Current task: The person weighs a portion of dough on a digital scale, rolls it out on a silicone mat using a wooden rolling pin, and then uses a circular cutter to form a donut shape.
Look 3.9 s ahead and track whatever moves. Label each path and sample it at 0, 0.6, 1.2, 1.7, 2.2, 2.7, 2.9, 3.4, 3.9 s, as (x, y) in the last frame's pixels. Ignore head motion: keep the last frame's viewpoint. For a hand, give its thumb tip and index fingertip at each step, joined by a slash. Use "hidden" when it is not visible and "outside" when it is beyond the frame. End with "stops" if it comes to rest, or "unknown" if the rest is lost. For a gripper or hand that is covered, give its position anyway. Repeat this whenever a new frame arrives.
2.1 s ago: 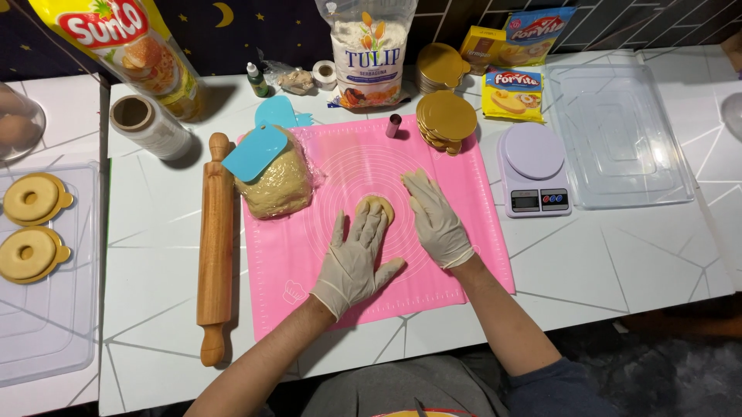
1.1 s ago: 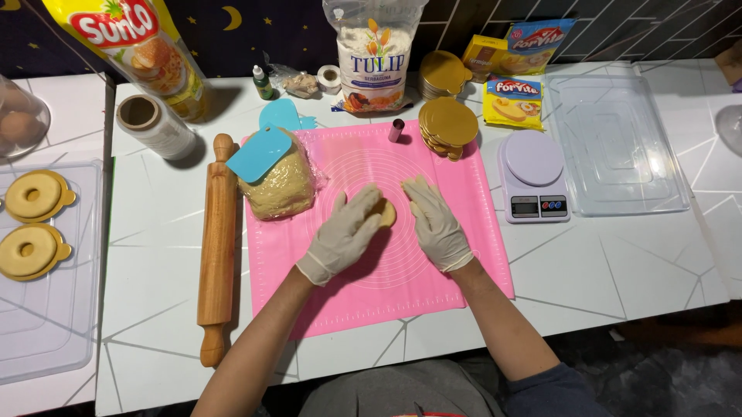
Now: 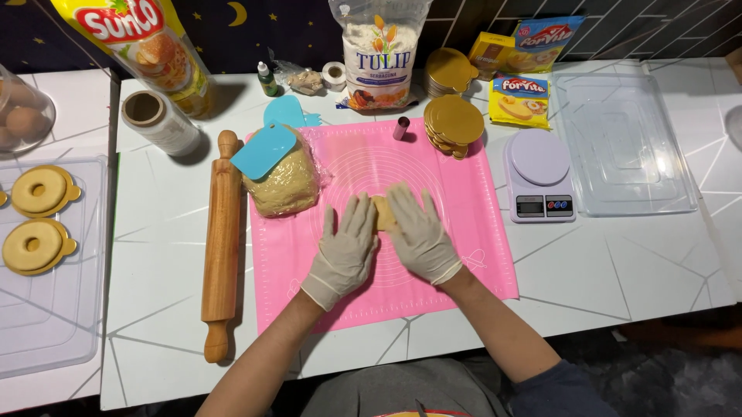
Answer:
left hand: (376, 241)/(375, 206) (400, 262)/(396, 223) (406, 232)/(400, 201) (348, 211)/(351, 186) (345, 219)/(349, 194) (384, 253)/(379, 214) (382, 251)/(379, 215) (382, 235)/(382, 200) (404, 237)/(392, 200)
right hand: (389, 230)/(386, 194) (419, 202)/(414, 177) (418, 202)/(412, 179) (387, 229)/(383, 199) (362, 235)/(365, 198) (411, 211)/(402, 185) (393, 241)/(382, 211) (384, 255)/(381, 218) (558, 165)/(561, 156)

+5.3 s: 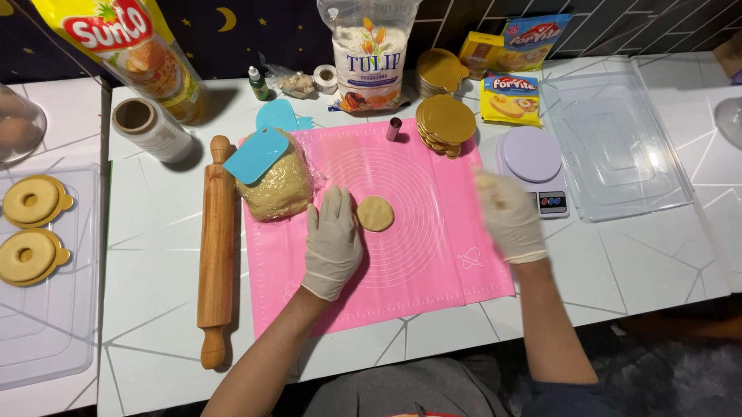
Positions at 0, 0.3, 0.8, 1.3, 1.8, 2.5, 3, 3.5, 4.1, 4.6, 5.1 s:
small metal tube cutter: (393, 129) (393, 129) (393, 129) (393, 129) (393, 129) (393, 129) (393, 129) (393, 129) (384, 152) (374, 207) (372, 208)
left hand: (355, 220)/(347, 188) (338, 227)/(338, 191) (346, 233)/(347, 197) (362, 236)/(353, 203) (401, 236)/(383, 199) (327, 216)/(331, 185) (373, 226)/(368, 193) (397, 246)/(377, 201) (330, 207)/(331, 184) (336, 214)/(339, 192) (334, 217)/(340, 192)
right hand: (479, 190)/(477, 175) (360, 240)/(359, 204) (356, 237)/(354, 204) (384, 228)/(388, 194) (401, 212)/(403, 184) (359, 252)/(363, 210) (370, 248)/(364, 215) (407, 174)/(407, 147) (378, 159)/(381, 144) (381, 230)/(374, 205) (379, 233)/(382, 219)

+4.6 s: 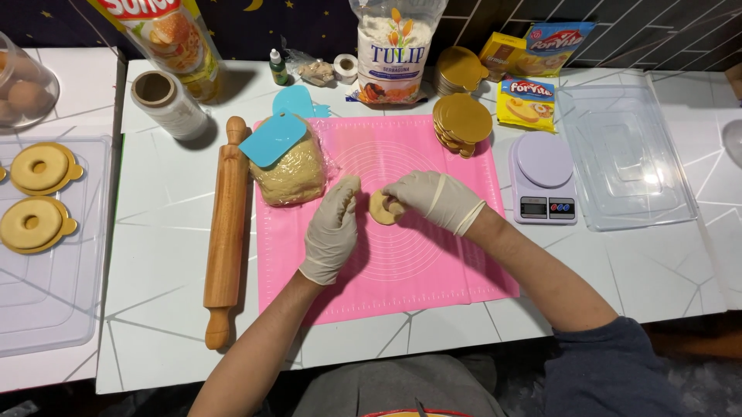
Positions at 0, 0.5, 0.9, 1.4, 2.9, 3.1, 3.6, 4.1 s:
small metal tube cutter: (390, 200) (387, 202) (386, 202) (384, 202) (391, 201) (393, 199) (400, 179) (385, 200)
left hand: (351, 205)/(356, 182) (348, 207)/(357, 182) (348, 208)/(357, 185) (347, 209)/(360, 183) (368, 214)/(377, 196) (368, 221)/(385, 196) (370, 219)/(383, 195) (385, 214)/(369, 190)
right hand: (393, 224)/(388, 198) (391, 227)/(396, 213) (391, 215)/(394, 212) (394, 210)/(396, 209) (377, 224)/(378, 211) (378, 220)/(378, 212) (405, 172)/(403, 157) (398, 192)/(392, 184)

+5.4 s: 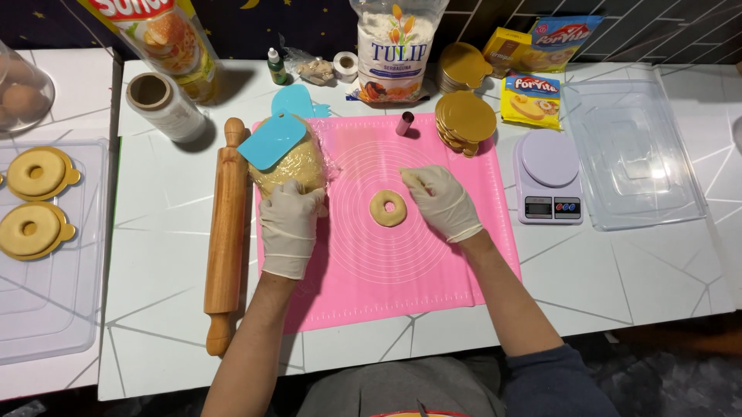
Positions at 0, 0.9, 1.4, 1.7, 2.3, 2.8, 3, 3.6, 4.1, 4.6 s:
round flattened dough piece: (388, 208) (388, 208) (388, 210) (387, 210) (384, 211) (384, 217) (373, 215) (371, 213) (364, 216) (372, 214)
round gold cake board: (466, 116) (487, 114) (378, 209) (332, 192) (337, 193) (361, 202) (369, 208) (371, 215) (364, 218) (374, 215)
left hand: (331, 199)/(316, 206) (378, 219)/(372, 210) (378, 207)/(372, 188) (323, 176)/(317, 169) (326, 190)/(322, 179) (329, 194)/(331, 193) (338, 201)/(354, 196) (354, 197)/(359, 197) (357, 198)/(358, 204) (354, 194)/(363, 198)
right hand: (408, 179)/(403, 176) (466, 119)/(500, 114) (382, 192)/(385, 190) (385, 197)/(379, 187) (385, 215)/(387, 205) (388, 209)/(386, 203) (375, 208)/(375, 196) (383, 202)/(375, 178) (388, 214)/(383, 181) (389, 202)/(386, 190)

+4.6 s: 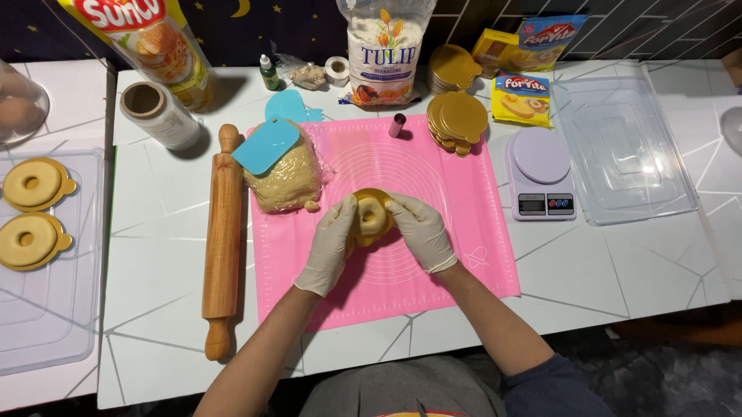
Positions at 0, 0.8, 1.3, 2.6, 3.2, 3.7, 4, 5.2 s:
round flattened dough piece: (369, 215) (374, 227) (370, 220) (370, 216) (373, 217) (571, 84) (580, 96) (572, 95)
round gold cake board: (370, 217) (375, 224) (371, 220) (371, 216) (373, 215) (570, 87) (581, 100) (572, 98)
left hand: (349, 196)/(359, 200) (362, 209)/(364, 213) (362, 203)/(360, 202) (349, 199)/(357, 189) (358, 207)/(354, 191) stops
right hand: (385, 203)/(382, 191) (370, 219)/(376, 203) (389, 204)/(389, 182) (391, 204)/(387, 185) (393, 216)/(388, 211) (580, 104)/(581, 103) (585, 131)/(588, 120) (590, 116)/(589, 110)

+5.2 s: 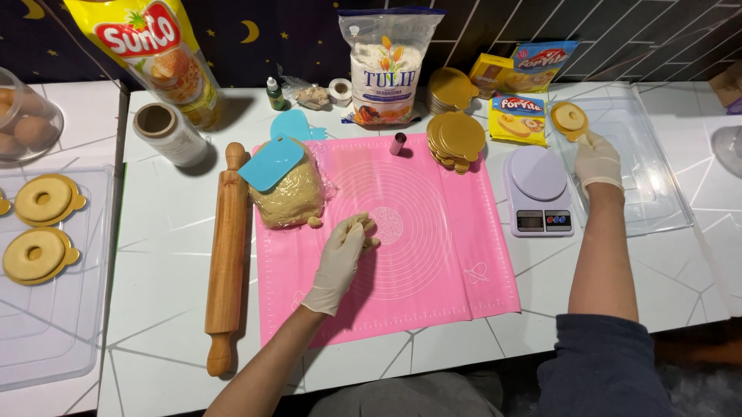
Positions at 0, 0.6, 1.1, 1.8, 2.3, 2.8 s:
left hand: (358, 226)/(366, 215) (308, 218)/(288, 208) (288, 220)/(280, 224) (281, 227)/(270, 227) (291, 233)/(274, 225) (272, 221)/(265, 225)
right hand: (583, 138)/(582, 132) (379, 241)/(374, 216) (315, 221)/(321, 213) (316, 218)/(318, 211) (325, 194)/(330, 187) (325, 193)/(333, 194)

